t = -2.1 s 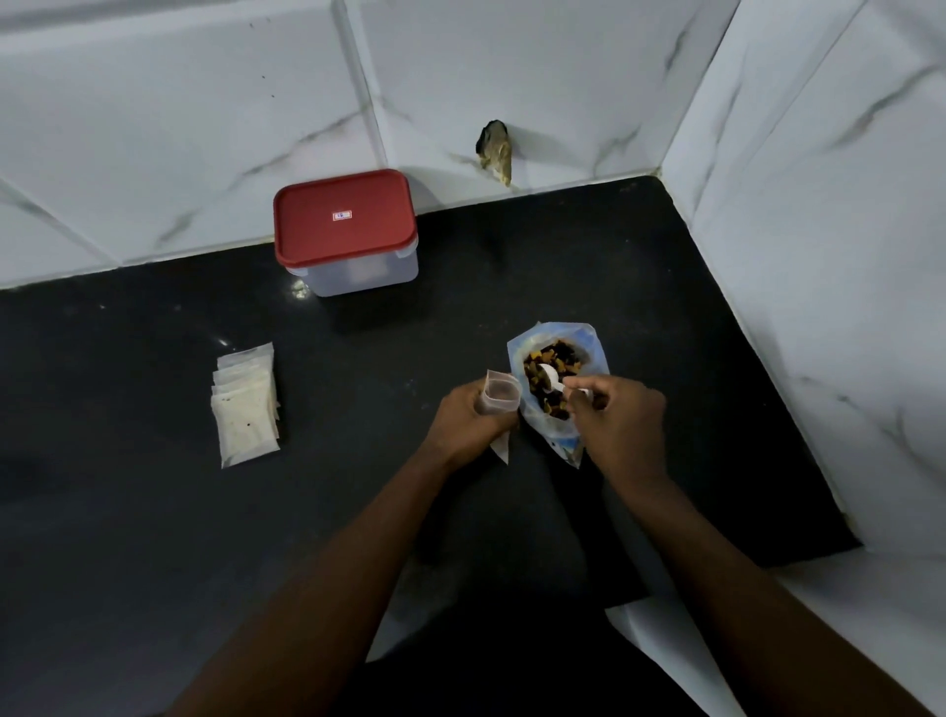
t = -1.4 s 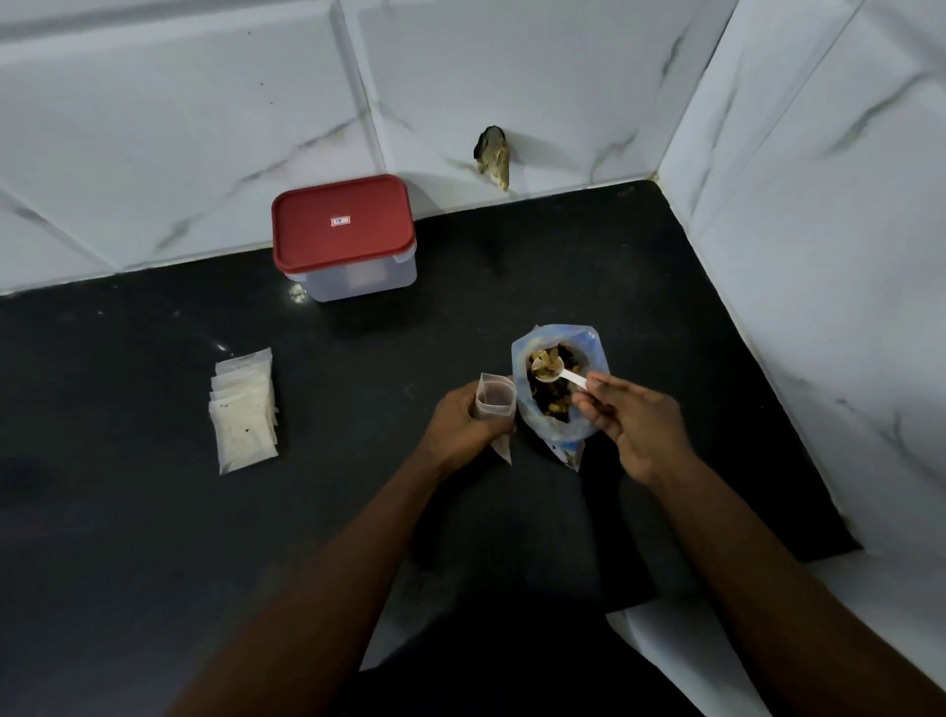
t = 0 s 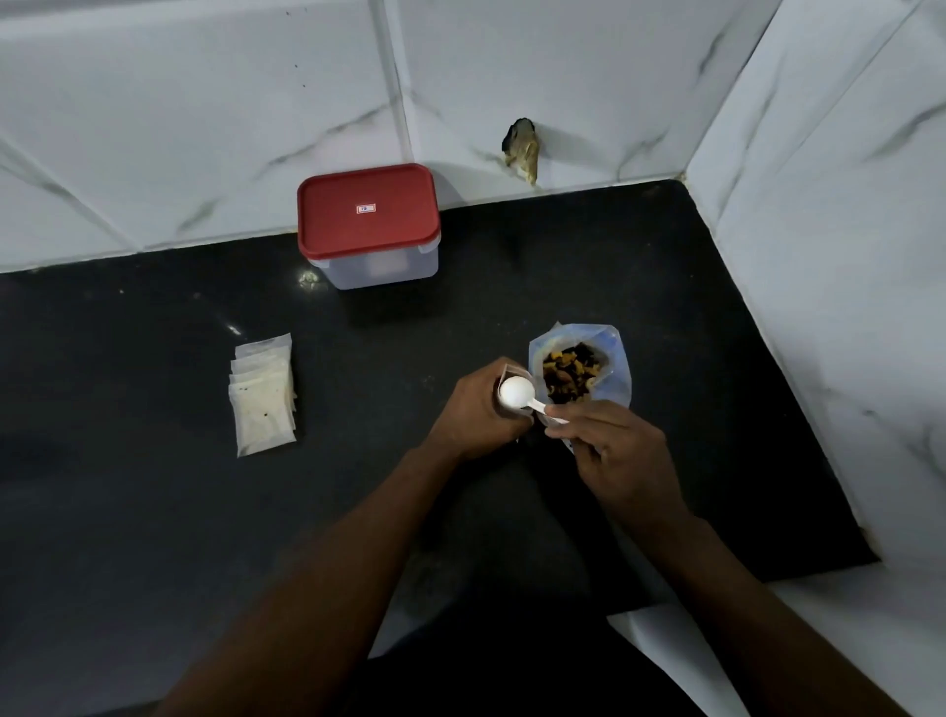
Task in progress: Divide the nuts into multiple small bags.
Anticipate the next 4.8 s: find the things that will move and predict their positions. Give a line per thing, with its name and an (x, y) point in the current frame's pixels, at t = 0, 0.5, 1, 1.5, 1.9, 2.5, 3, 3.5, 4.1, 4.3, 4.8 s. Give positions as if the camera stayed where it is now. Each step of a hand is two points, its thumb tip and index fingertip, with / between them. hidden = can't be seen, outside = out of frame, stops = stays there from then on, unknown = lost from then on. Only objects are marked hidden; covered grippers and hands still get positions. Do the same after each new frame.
white plastic measuring spoon: (534, 402) (586, 375) (604, 368) (588, 381) (584, 379) (587, 389) (584, 388) (580, 380) (590, 372) (559, 376) (526, 407)
right hand: (562, 432)/(551, 419) (619, 397)/(621, 378) (608, 380)/(608, 364) (598, 389)/(596, 374) (585, 392)/(584, 379) (599, 389)/(600, 378) (594, 389)/(594, 377) (598, 384)/(597, 375) (620, 383)/(613, 377) (596, 384)/(586, 375) (554, 432)/(540, 416)

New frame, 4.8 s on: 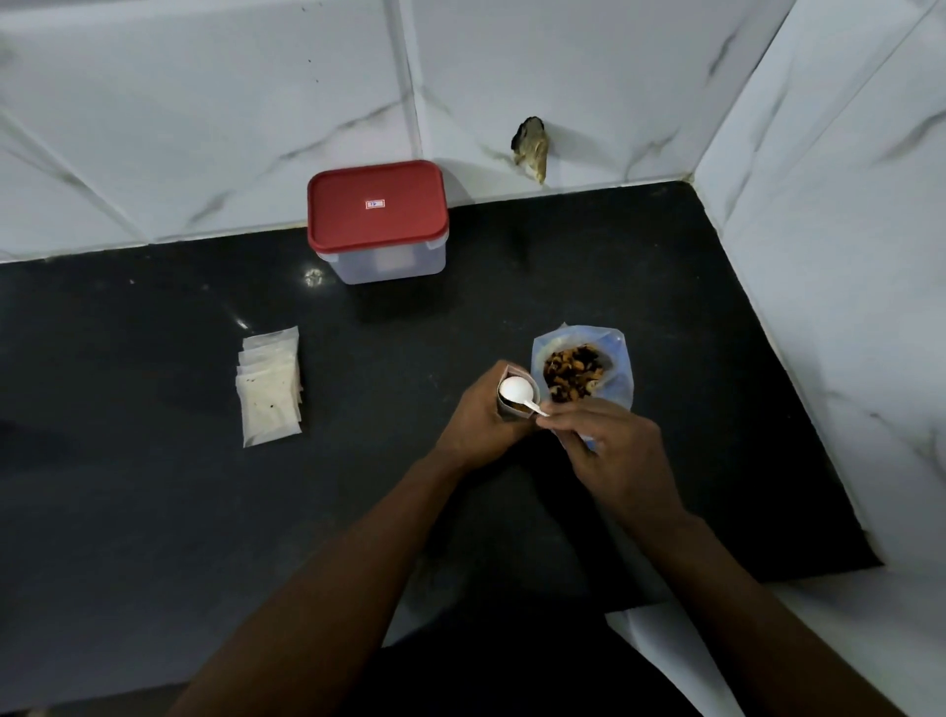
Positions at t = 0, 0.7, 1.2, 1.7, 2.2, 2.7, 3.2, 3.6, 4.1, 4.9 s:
white plastic measuring spoon: (531, 402) (601, 369) (586, 391) (585, 385) (575, 387) (578, 383) (570, 371) (539, 379) (530, 400) (583, 394)
right hand: (558, 428)/(545, 412) (621, 379)/(619, 362) (600, 399)/(594, 388) (599, 387)/(593, 377) (588, 388)/(581, 376) (604, 387)/(596, 378) (602, 378)/(592, 367) (571, 379)/(562, 362) (558, 416)/(543, 408) (601, 402)/(601, 390)

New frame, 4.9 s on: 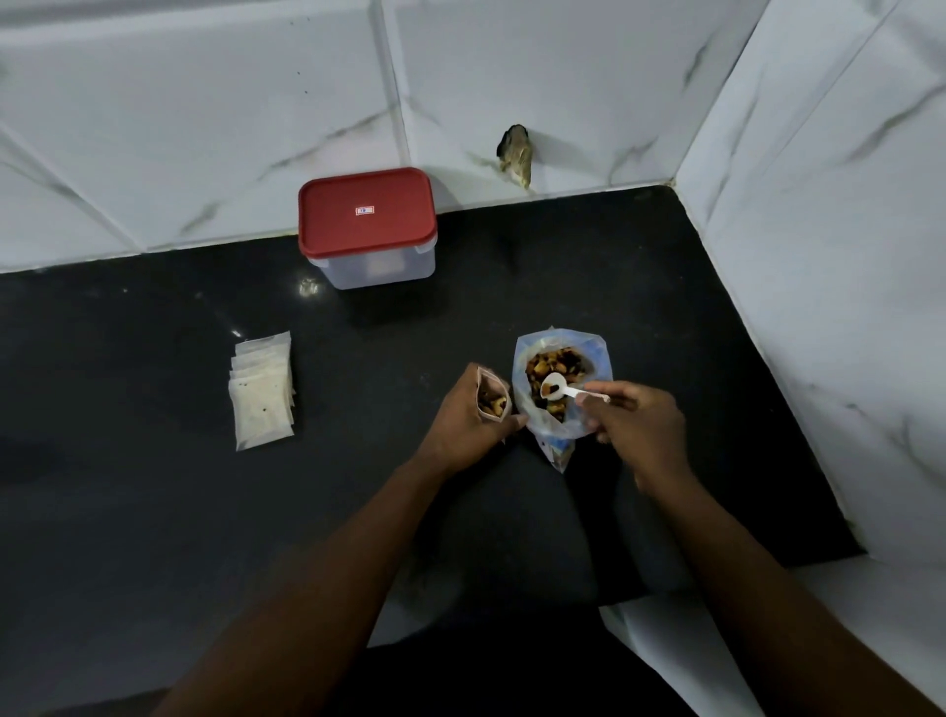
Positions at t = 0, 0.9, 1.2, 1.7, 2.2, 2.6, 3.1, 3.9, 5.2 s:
small clear zip bag: (494, 398) (424, 409) (396, 422) (357, 425) (342, 405) (337, 368) (344, 362) stops
small clear zip bag: (262, 411) (262, 411) (262, 411) (262, 411) (262, 411) (262, 411) (262, 411) (262, 405) (327, 398)
left hand: (521, 416)/(505, 388) (437, 412)/(417, 393) (381, 404)/(396, 403) (348, 404)/(364, 403) (327, 380)/(340, 377) (322, 350)/(327, 353) (309, 344)/(315, 339) (227, 387)/(220, 380) (297, 370)/(303, 357)
right hand: (587, 399)/(587, 387) (453, 397)/(450, 390) (430, 396)/(426, 393) (378, 402)/(376, 399) (357, 376)/(357, 366) (348, 345)/(356, 336) (357, 334)/(358, 329) (272, 381)/(276, 371) (337, 381)/(343, 382)

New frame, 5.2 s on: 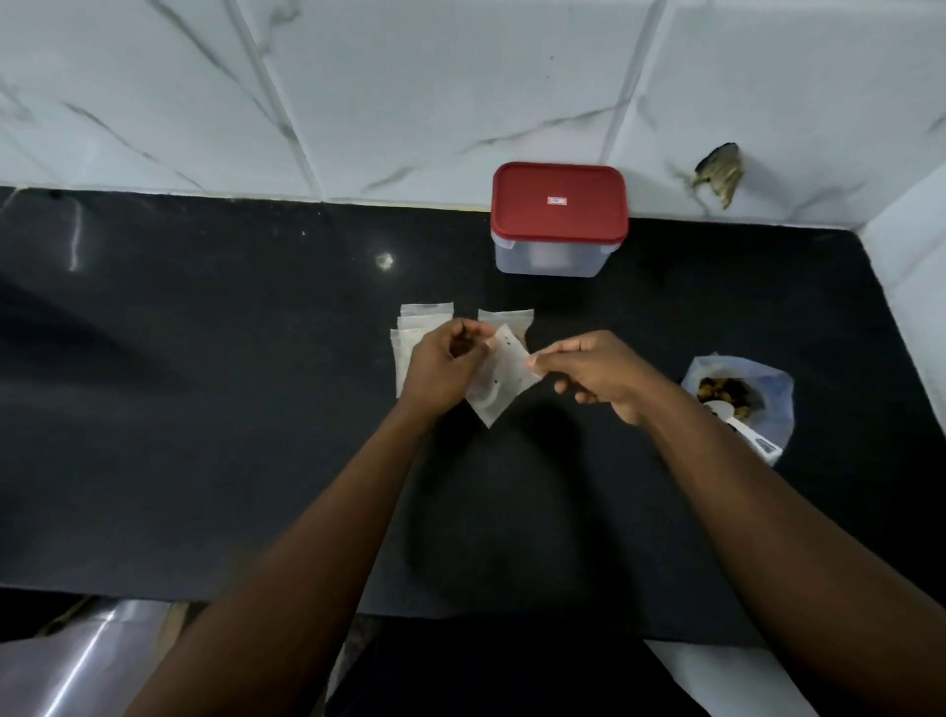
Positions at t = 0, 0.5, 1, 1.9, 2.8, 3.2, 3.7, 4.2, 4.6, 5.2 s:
small clear zip bag: (501, 375) (591, 390) (651, 383) (646, 394) (656, 394) (658, 401) (655, 404) (656, 394) (662, 404) (673, 434)
left hand: (484, 343)/(490, 332) (590, 361)/(571, 358) (624, 384)/(637, 385) (638, 387)/(641, 385) (684, 428)/(665, 357) (680, 435)/(671, 367) (678, 434)/(669, 372) (670, 419)/(657, 373) (683, 417)/(671, 390) (697, 448)/(687, 414)
right hand: (529, 362)/(529, 364) (615, 395)/(613, 391) (650, 389)/(655, 390) (657, 387)/(657, 388) (681, 391)/(688, 381) (679, 398)/(665, 390) (668, 407)/(671, 396) (674, 395)/(679, 403) (766, 423)/(791, 424) (749, 447)/(781, 444)

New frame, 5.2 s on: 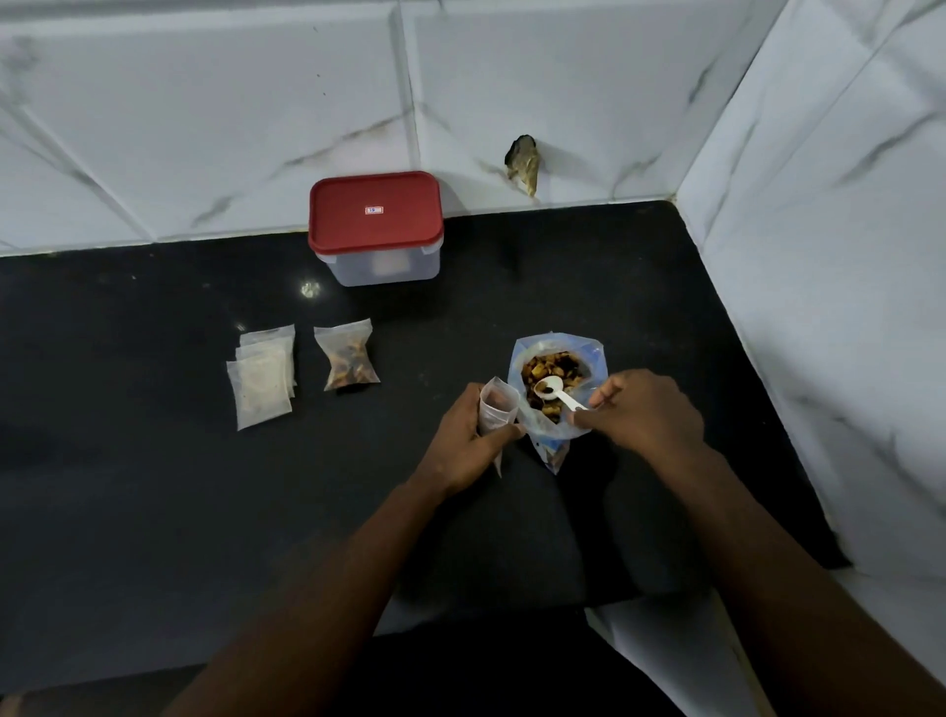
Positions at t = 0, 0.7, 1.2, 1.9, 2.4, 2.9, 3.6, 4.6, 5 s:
white plastic measuring spoon: (566, 399) (567, 371) (565, 394) (567, 406) (561, 402) (573, 383) (520, 409) (587, 380) (551, 390)
small clear zip bag: (498, 415) (506, 428) (510, 435) (503, 441) (510, 437) (496, 426) (493, 407) stops
left hand: (518, 425)/(509, 395) (528, 435)/(519, 403) (532, 443)/(527, 405) (523, 442)/(524, 416) (527, 441)/(527, 414) (526, 436)/(517, 407) (528, 424)/(505, 391) (518, 421)/(502, 388) (518, 420)/(511, 389)
right hand: (566, 415)/(594, 407) (580, 378)/(579, 364) (588, 393)/(585, 400) (601, 416)/(582, 420) (587, 403)/(574, 411) (607, 403)/(589, 399) (546, 421)/(526, 404) (594, 389)/(589, 380) (554, 390)/(549, 384)

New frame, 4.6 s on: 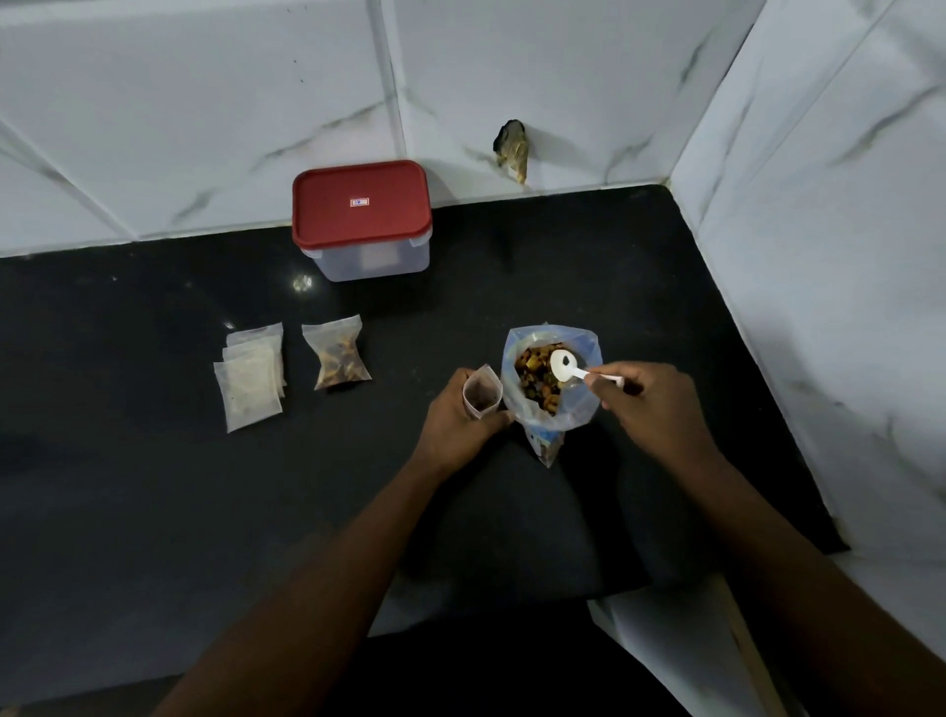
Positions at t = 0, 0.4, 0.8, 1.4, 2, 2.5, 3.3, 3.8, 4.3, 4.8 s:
white plastic measuring spoon: (582, 373) (546, 383) (548, 386) (554, 385) (543, 369) (500, 397) (550, 372) (564, 368) stops
left hand: (513, 416)/(496, 382) (513, 415)/(505, 383) (520, 418)/(509, 388) (522, 416)/(514, 389) (513, 413)/(493, 375) (508, 411)/(492, 380) (507, 412)/(492, 378) (510, 410)/(504, 364) stops
right hand: (590, 382)/(584, 373) (549, 383)/(543, 378) (555, 385)/(547, 383) (571, 388)/(563, 392) (565, 375)/(555, 376) (515, 405)/(502, 392) (575, 390)/(561, 387) (568, 378)/(564, 370) (571, 381)/(566, 372) (572, 386)/(566, 377)

